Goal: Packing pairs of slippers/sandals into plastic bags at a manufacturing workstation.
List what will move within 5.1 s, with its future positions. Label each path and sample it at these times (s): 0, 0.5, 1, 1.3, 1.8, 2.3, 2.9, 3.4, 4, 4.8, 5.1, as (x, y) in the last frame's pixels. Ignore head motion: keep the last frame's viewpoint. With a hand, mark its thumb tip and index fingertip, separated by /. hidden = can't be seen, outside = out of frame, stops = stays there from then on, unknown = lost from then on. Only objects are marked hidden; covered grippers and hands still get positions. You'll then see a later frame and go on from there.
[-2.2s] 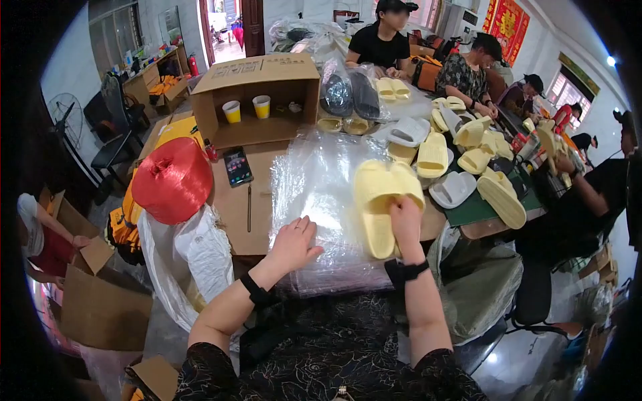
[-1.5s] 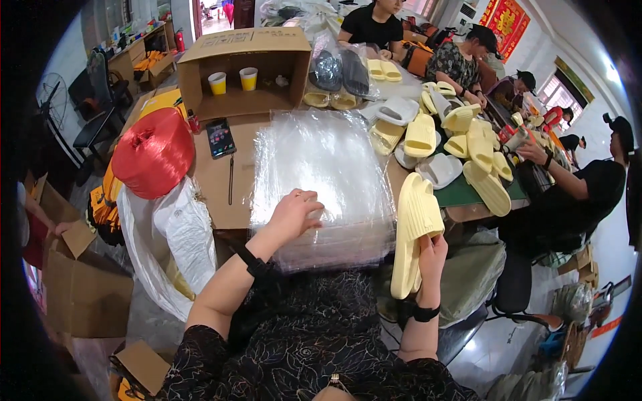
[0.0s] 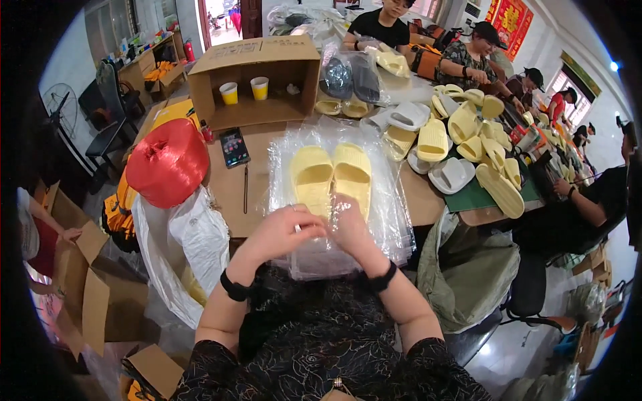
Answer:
pair of yellow slippers: (331, 180) (337, 184) (337, 183) (318, 171) (170, 276) (192, 264) (190, 276) stops
pair of light grey slippers: (450, 174) (450, 174) (450, 174) (450, 174) (450, 174) (450, 174) (450, 174) (450, 174) (450, 174) (449, 172) (440, 184)
clear plastic bag: (334, 195) (338, 196) (334, 195) (330, 182) (174, 272) (195, 265) (190, 271) hidden hidden hidden hidden
white woven sack: (183, 256) (183, 256) (183, 256) (183, 256) (183, 256) (183, 256) (188, 265) (176, 261) (196, 251) (184, 255) (184, 255)
left hand: (319, 233)/(321, 227) (346, 184)/(325, 182) (337, 175)/(330, 176) (300, 166)/(292, 168) (184, 267)/(191, 259) (211, 301)/(203, 305) (230, 289)/(230, 282) (153, 238)/(155, 231) (182, 261)/(171, 261) (318, 226)/(312, 206) (308, 227)/(297, 212)
right hand: (321, 217)/(330, 197) (383, 200)/(380, 189) (385, 196)/(384, 183) (393, 199)/(392, 184) (392, 192)/(391, 182) (395, 192)/(394, 182) (393, 191)/(391, 181) (393, 192)/(391, 182) (394, 196)/(393, 184) (439, 175)/(450, 169) (436, 182)/(448, 174)

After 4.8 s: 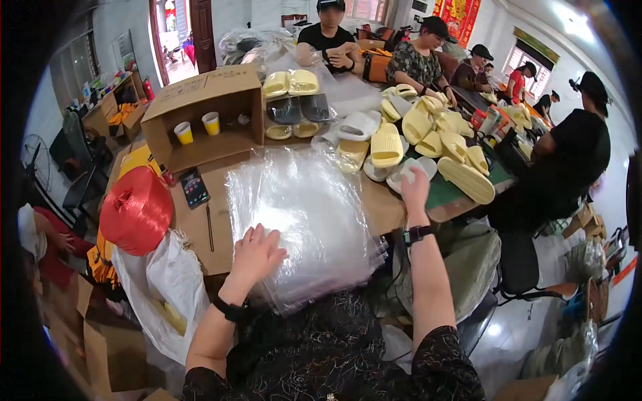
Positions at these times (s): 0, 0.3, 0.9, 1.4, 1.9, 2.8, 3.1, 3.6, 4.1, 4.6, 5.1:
pair of light grey slippers: (409, 174) (404, 188) (394, 169) (299, 211) (303, 223) (393, 238) (385, 241) (386, 243) (403, 238) (361, 264) (334, 264)
left hand: (285, 251)/(277, 232) (275, 254)/(263, 240) (273, 250)/(252, 221) (275, 250)/(254, 221) (274, 248)/(258, 235) (291, 248)/(276, 225) (288, 283)/(286, 244) (288, 272)/(289, 257) (288, 259)/(289, 246) (277, 232)/(281, 228) (281, 235)/(288, 221)
right hand: (401, 179)/(411, 171) (400, 186)/(412, 176) (418, 147)/(410, 141) (296, 217)/(298, 196) (306, 225)/(322, 209) (404, 237)/(406, 239) (396, 240)/(399, 245) (398, 241)/(401, 241) (417, 242)/(417, 234) (374, 271)/(379, 250) (351, 269)/(353, 260)

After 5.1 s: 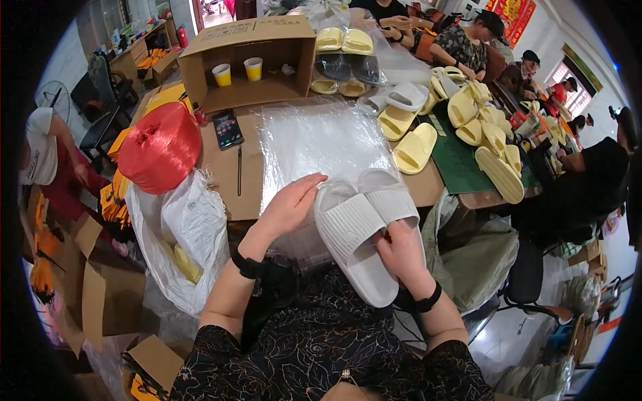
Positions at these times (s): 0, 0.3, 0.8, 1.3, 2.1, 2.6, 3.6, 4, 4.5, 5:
pair of light grey slippers: (367, 229) (357, 221) (350, 188) (344, 162) (330, 173) (322, 171) (337, 169) (332, 169) (327, 171) (325, 170)
clear plastic bag: (327, 183) (299, 172) (306, 191) (315, 183) (317, 192) (314, 188) (318, 180) (325, 181) (322, 178) (317, 183)
left hand: (314, 190)/(323, 178) (319, 202)/(330, 179) (361, 221)/(370, 199) (350, 236)/(360, 213) (315, 199)/(309, 170) (300, 190)/(306, 166) (296, 190)/(304, 167) (282, 186)/(289, 161) (304, 160)/(286, 169) (305, 174)/(310, 175)
right hand: (379, 237)/(383, 228) (364, 228)/(368, 219) (364, 179)/(355, 180) (336, 150)/(347, 152) (395, 167)/(391, 159) (351, 178)/(365, 150) (364, 176)/(371, 152) (392, 161)/(388, 153) (367, 177)/(365, 165) (369, 170)/(364, 162)

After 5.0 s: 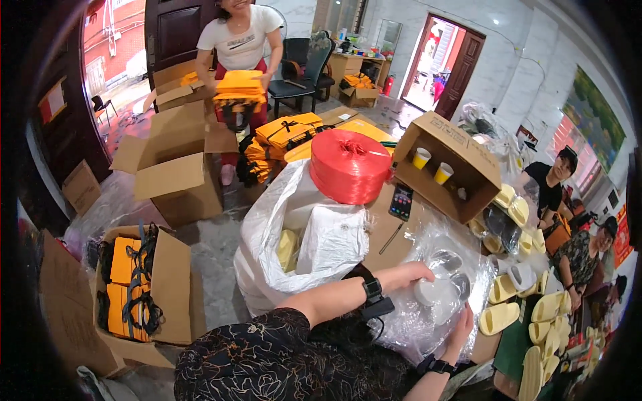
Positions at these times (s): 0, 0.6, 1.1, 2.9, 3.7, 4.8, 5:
pair of light grey slippers: (443, 287) (474, 290) (466, 271) hidden hidden (282, 233) (282, 233)
clear plastic bag: (435, 291) (462, 291) (461, 278) hidden hidden (283, 235) (283, 235)
left hand: (431, 279)/(430, 281) (453, 306)/(456, 308) (445, 296)/(449, 283) (309, 235)/(299, 237) (269, 207)/(266, 206) (438, 304)/(450, 292) (422, 302)/(435, 291)
right hand: (464, 309)/(464, 301) (469, 318)/(482, 309) (479, 324)/(473, 310) (466, 316)/(467, 310) stops

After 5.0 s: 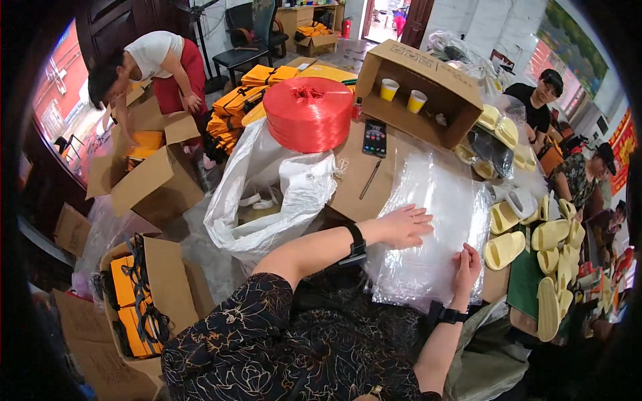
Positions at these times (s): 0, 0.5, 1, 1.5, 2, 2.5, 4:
pair of yellow slippers: (504, 239) (504, 239) (504, 243) (536, 216) (440, 223) (426, 228) (441, 225)
right hand: (466, 251)/(465, 245) (495, 254)/(494, 248) (511, 242)/(521, 241) (563, 208)/(555, 204) (448, 230)/(450, 216) (426, 230)/(429, 222) (447, 223)/(458, 223)

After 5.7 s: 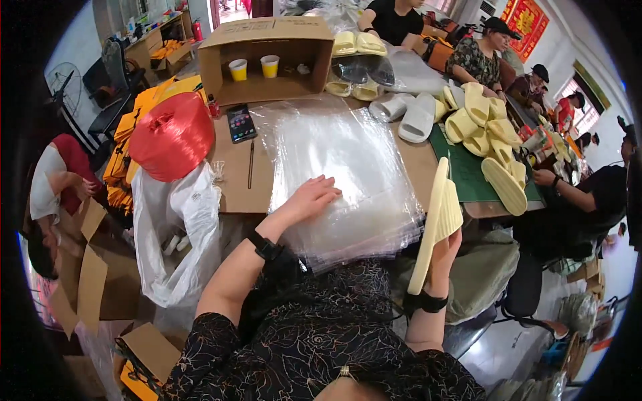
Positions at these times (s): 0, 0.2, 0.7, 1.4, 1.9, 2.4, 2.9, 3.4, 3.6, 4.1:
pair of yellow slippers: (437, 221) (430, 221) (425, 222) (374, 229) (359, 199) (359, 203) (352, 152) (344, 161) stops
clear plastic bag: (339, 185) (340, 184) (339, 187) (336, 182) (343, 182) (341, 178) (352, 174) (344, 181) stops
left hand: (335, 202)/(338, 191) (338, 206)/(341, 195) (326, 178)/(335, 179) (336, 185)/(345, 183) (353, 205)/(369, 195) (343, 198)/(358, 187) (351, 227)/(368, 218) (311, 194)/(297, 164) (304, 200)/(293, 168) (306, 195)/(294, 167)
right hand: (441, 220)/(443, 206) (433, 221)/(439, 206) (430, 221)/(436, 206) (379, 231)/(389, 229) (367, 208)/(373, 199) (355, 207)/(364, 206) (351, 148)/(359, 153) (348, 249)/(345, 227) (405, 197)/(400, 192) (394, 181)/(390, 177)

